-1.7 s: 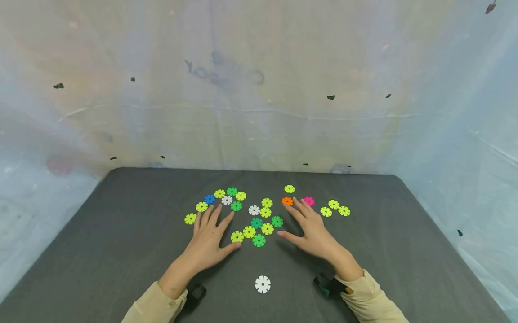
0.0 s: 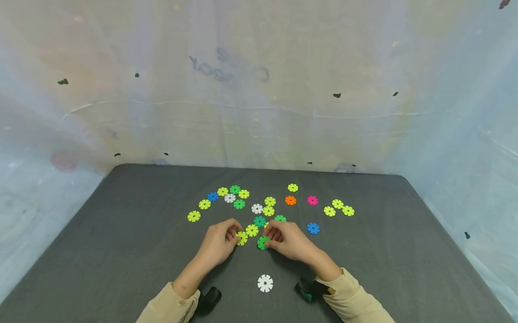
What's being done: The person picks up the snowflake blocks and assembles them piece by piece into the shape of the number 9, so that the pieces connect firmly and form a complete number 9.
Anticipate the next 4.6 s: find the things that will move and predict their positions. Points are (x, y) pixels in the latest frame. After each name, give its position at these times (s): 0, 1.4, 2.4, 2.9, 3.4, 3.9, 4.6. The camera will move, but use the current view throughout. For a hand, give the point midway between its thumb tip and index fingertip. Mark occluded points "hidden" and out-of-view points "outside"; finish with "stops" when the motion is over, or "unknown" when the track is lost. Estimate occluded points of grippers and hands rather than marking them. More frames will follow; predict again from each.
yellow snowflake block: (241, 238) (256, 229) (259, 230) (260, 229) (251, 227) stops
green snowflake block: (263, 242) (268, 226) (267, 229) (268, 228) (260, 225) (256, 228) (258, 230)
left hand: (238, 237) (252, 227) (255, 226) (256, 225) (247, 223) stops
right hand: (261, 243) (268, 228) (268, 231) (266, 230) (262, 248) (256, 268) (257, 284)

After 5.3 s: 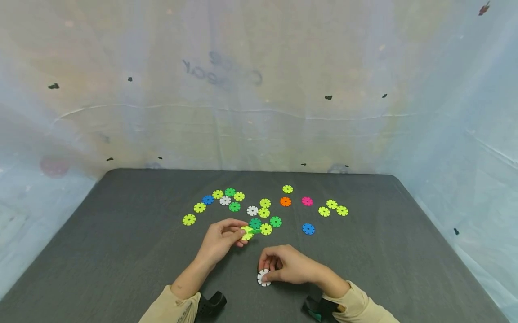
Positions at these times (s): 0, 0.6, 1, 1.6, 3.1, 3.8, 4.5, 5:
white snowflake block: (264, 277) (268, 240) (270, 233) (269, 232) (260, 224) stops
right hand: (257, 278) (265, 238) (268, 231) (267, 229) (272, 220) (262, 230) (269, 230) (270, 229)

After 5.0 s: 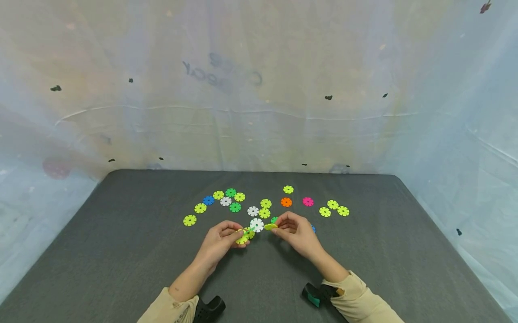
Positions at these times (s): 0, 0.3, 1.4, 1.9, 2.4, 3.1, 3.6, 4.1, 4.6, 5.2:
yellow snowflake block: (270, 227) (270, 226) (267, 226) (266, 228) (269, 228) (260, 225) stops
left hand: (240, 231) (243, 230) (251, 230) (253, 230) (256, 230) (247, 225) stops

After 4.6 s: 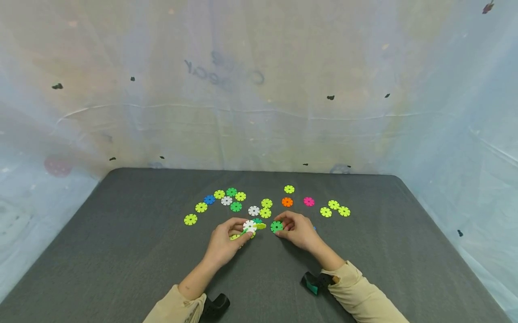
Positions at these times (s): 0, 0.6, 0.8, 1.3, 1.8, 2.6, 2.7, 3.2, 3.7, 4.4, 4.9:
yellow snowflake block: (235, 238) (235, 238) (235, 238) (235, 238) (237, 239) (236, 240) (235, 242) (235, 252) (231, 257) stops
white snowflake block: (249, 226) (248, 227) (248, 226) (249, 226) (250, 227) (251, 228) (250, 230) (244, 229) (236, 233) (229, 233) (230, 233)
yellow snowflake block: (260, 226) (259, 226) (258, 225) (258, 225) (260, 226) (262, 228) (261, 229) (253, 227) (246, 230) (238, 229) (239, 229)
green snowflake block: (277, 227) (274, 226) (272, 225) (270, 225) (270, 226) (270, 228) (270, 230) (264, 226) (255, 226) (247, 223) (248, 224)
right hand: (272, 229) (269, 227) (269, 225) (267, 225) (267, 225) (266, 229) (266, 228) (260, 225) (255, 225) stops

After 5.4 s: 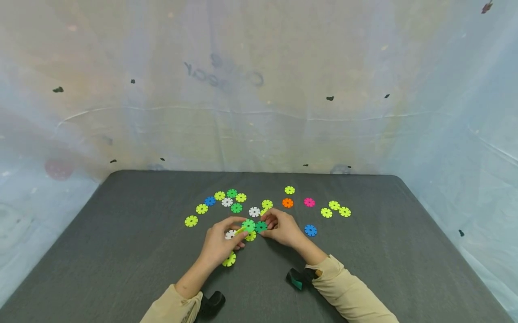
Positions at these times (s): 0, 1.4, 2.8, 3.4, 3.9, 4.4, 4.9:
green snowflake block: (248, 226) (252, 225) (251, 218) (243, 218) (239, 220) stops
dark green snowflake block: (261, 227) (263, 225) (260, 216) (252, 218) (249, 220) (250, 223) (251, 224)
yellow snowflake block: (250, 236) (250, 236) (250, 236) (250, 236) (249, 235) (257, 237) (263, 230)
left hand: (243, 228) (247, 226) (248, 221) (239, 219) (238, 219) (241, 222) (242, 224)
right hand: (258, 229) (261, 229) (257, 220) (251, 224) (244, 234) (250, 239) (257, 230)

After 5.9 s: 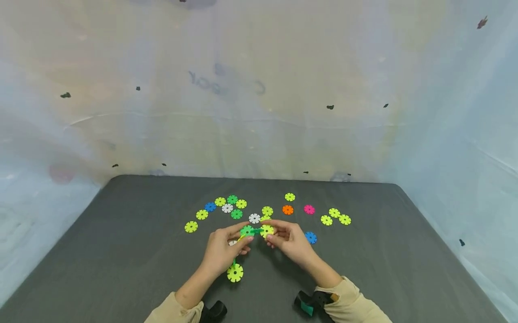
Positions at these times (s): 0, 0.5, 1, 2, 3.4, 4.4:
yellow snowflake block: (235, 273) (248, 274) (239, 270) (240, 267) (248, 269) (246, 273)
white snowflake block: (232, 242) (241, 257) hidden hidden hidden hidden
dark green snowflake block: (257, 231) (253, 229) (249, 227) stops
yellow snowflake block: (267, 231) (262, 224) (257, 223) stops
yellow snowflake block: (265, 219) (265, 219) (265, 219) (270, 229) (270, 223) (266, 222)
left hand: (248, 231) (253, 231) (250, 228) (249, 220) stops
right hand: (259, 231) (260, 226) stops

